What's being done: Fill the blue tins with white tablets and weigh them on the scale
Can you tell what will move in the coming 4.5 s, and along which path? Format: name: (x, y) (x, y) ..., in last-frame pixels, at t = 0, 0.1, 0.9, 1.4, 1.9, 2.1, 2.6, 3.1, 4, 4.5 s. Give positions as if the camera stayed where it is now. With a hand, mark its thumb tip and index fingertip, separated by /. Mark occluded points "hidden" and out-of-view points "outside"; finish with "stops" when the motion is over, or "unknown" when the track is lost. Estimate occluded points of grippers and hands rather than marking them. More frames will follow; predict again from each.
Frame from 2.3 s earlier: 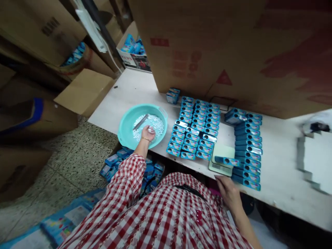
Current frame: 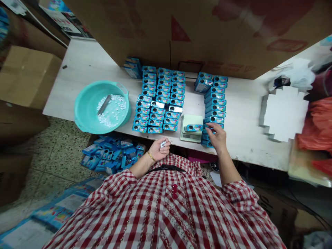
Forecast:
blue tin: (193, 128) (193, 128) (193, 128) (193, 128) (193, 128) (193, 128) (193, 128) (193, 128) (171, 137) (169, 133)
handful of white tablets: (163, 145) (163, 146) (170, 146) (178, 134) (171, 138) (167, 141) (165, 142) (160, 143) (161, 149) (161, 146)
left hand: (166, 138)/(166, 141) (166, 139)/(166, 142) (172, 137)/(176, 138) (178, 128)/(184, 129) (171, 131)/(177, 132) (167, 135)/(173, 135) (165, 136)/(170, 136) (160, 137)/(164, 137) (163, 147)/(165, 143) (164, 144)/(165, 140)
right hand: (207, 128)/(206, 124) (204, 129)/(204, 123) (174, 146)/(170, 142) (191, 130)/(186, 128) (196, 127)/(193, 126) (199, 126)/(197, 124) (205, 126)/(201, 125) (202, 130)/(203, 122) (175, 139)/(173, 134) (201, 95)/(203, 86)

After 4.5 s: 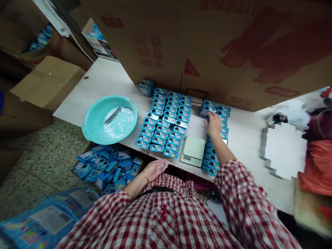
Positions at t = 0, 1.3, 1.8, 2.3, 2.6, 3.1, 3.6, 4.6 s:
blue tin: (207, 111) (198, 132) (200, 149) (197, 148) stops
blue tin: (210, 104) (199, 123) stops
handful of white tablets: (160, 167) (158, 169) (162, 169) (160, 167) (161, 167) (164, 171) (172, 166) (192, 150)
left hand: (164, 164)/(166, 160) (161, 167)/(163, 163) (166, 166)/(168, 162) (162, 162)/(165, 162) (163, 164)/(167, 162) (167, 170)/(169, 166) (170, 157)/(176, 159) (193, 153)/(196, 148)
right hand: (205, 121)/(207, 113) (202, 134)/(202, 129) (203, 153)/(205, 144) (211, 156)/(209, 152) (207, 154)/(204, 149) (200, 149)/(196, 146) (178, 165)/(173, 159) (195, 153)/(193, 149)

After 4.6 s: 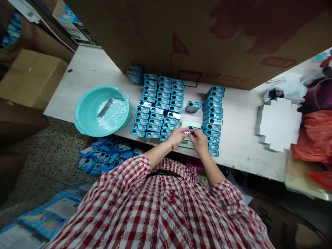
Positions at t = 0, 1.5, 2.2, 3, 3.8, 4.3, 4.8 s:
blue tin: (193, 129) (193, 129) (193, 129) (191, 129) (187, 131) (186, 136) (192, 131)
handful of white tablets: hidden hidden (124, 110) (123, 119) (178, 133) (178, 136) (173, 136)
left hand: (188, 135)/(191, 130) (126, 120)/(126, 118) (128, 112)/(127, 110) (121, 111)/(122, 115) (181, 126)/(182, 129) (181, 128)/(182, 130) (173, 128)/(179, 129)
right hand: (190, 134)/(187, 131) (206, 138)/(203, 135) (202, 134)/(201, 132) (196, 134)/(196, 127) (193, 137)/(190, 128) (193, 141)/(191, 131) (194, 134)/(197, 128)

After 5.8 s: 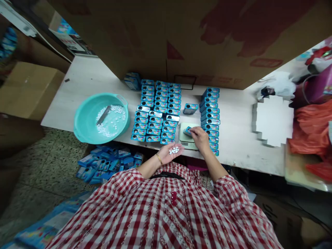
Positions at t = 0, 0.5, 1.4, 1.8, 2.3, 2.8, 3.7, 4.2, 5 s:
blue tin: (188, 131) (188, 131) (189, 131) (193, 91) (187, 90) stops
blue tin: (191, 109) (191, 109) (191, 109) (191, 109) (191, 109) (188, 127) (189, 130) stops
handful of white tablets: (174, 150) (163, 152) (167, 150) (154, 148) (148, 153) (161, 150) (162, 155) (166, 152) (170, 149)
left hand: (174, 142)/(181, 145) (165, 145)/(169, 146) (169, 142)/(172, 145) (155, 141)/(157, 143) (149, 146)/(150, 147) (162, 144)/(166, 144) (165, 148)/(168, 149) (169, 145)/(174, 145) (166, 145)/(173, 145)
right hand: (192, 132)/(189, 131) (208, 134)/(208, 131) (187, 138)/(187, 129) (196, 97)/(196, 88) (188, 99)/(188, 90) (191, 128)/(189, 120) (167, 155)/(164, 153) (190, 130)/(187, 128) (167, 156)/(164, 154)

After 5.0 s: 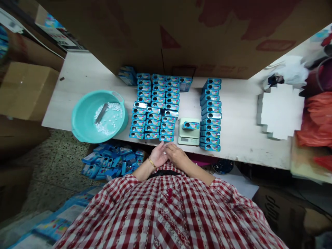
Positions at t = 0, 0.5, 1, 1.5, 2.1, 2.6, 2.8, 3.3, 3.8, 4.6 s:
left hand: (164, 141)/(172, 142) (169, 138)/(175, 139) (166, 139)/(171, 139) (166, 143)/(172, 144) (116, 124)/(117, 122) (126, 114)/(119, 107) (123, 111)/(122, 106) (108, 113)/(112, 114) (116, 130)/(109, 122) (108, 114)/(107, 116)
right hand: (166, 153)/(163, 151) (188, 126)/(185, 124) (201, 125)/(197, 123) (172, 153)/(167, 151) (192, 135)/(191, 133) (190, 155)/(192, 149) unknown

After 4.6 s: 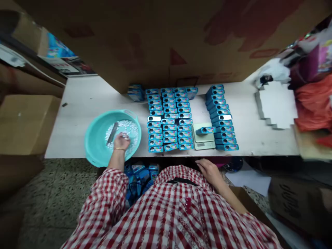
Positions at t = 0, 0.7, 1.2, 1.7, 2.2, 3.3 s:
handful of white tablets: (125, 136) (178, 153) (192, 160) (195, 153) (193, 154) (194, 158)
left hand: (124, 133)/(123, 135) (176, 145)/(180, 149) (191, 150)/(199, 148) (193, 147)/(199, 146) (191, 147)/(197, 145) (192, 150)/(197, 151)
right hand: (198, 164)/(194, 163) (190, 165)/(183, 160) (196, 159)/(191, 156) (205, 149)/(202, 149) (207, 132)/(204, 130) (195, 160)/(191, 157)

